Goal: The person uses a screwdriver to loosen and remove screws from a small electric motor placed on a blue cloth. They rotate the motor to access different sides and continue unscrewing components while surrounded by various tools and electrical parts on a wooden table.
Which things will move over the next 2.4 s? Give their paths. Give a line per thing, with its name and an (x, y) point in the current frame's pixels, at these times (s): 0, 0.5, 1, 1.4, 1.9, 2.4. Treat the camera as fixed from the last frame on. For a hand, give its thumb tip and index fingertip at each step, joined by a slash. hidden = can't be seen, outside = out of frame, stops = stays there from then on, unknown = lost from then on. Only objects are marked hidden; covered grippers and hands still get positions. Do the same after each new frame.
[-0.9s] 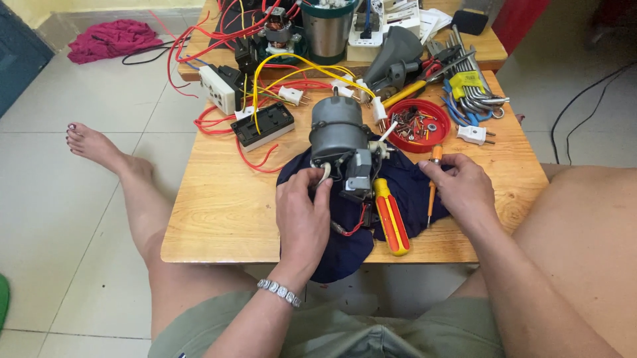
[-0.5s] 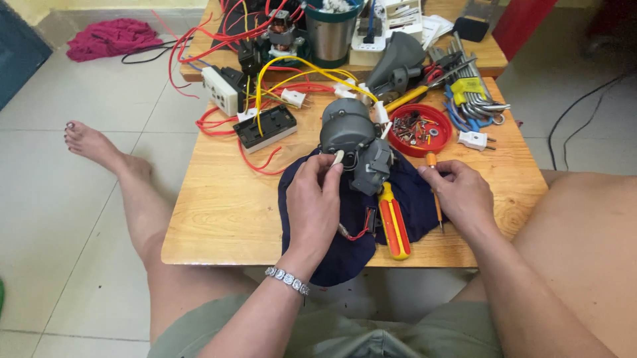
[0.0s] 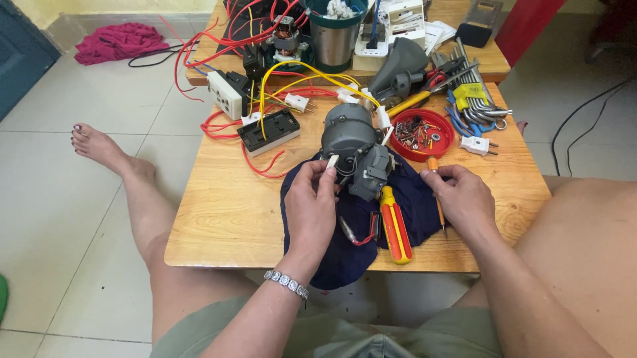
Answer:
grey electric motor: (355, 148) (356, 149) (354, 149) (358, 148) (359, 144) (368, 144)
thin orange screwdriver: (438, 196) (425, 195) stops
left hand: (331, 170)/(333, 169) (373, 170)/(353, 156) (358, 172)/(366, 165) (375, 187)/(382, 164) (370, 179)/(363, 146) (359, 140)/(363, 129)
right hand: (425, 175)/(435, 177) (426, 176)/(441, 165) (377, 166)/(387, 165) (386, 155)/(389, 164) (390, 152)/(389, 158) (389, 136)/(387, 142)

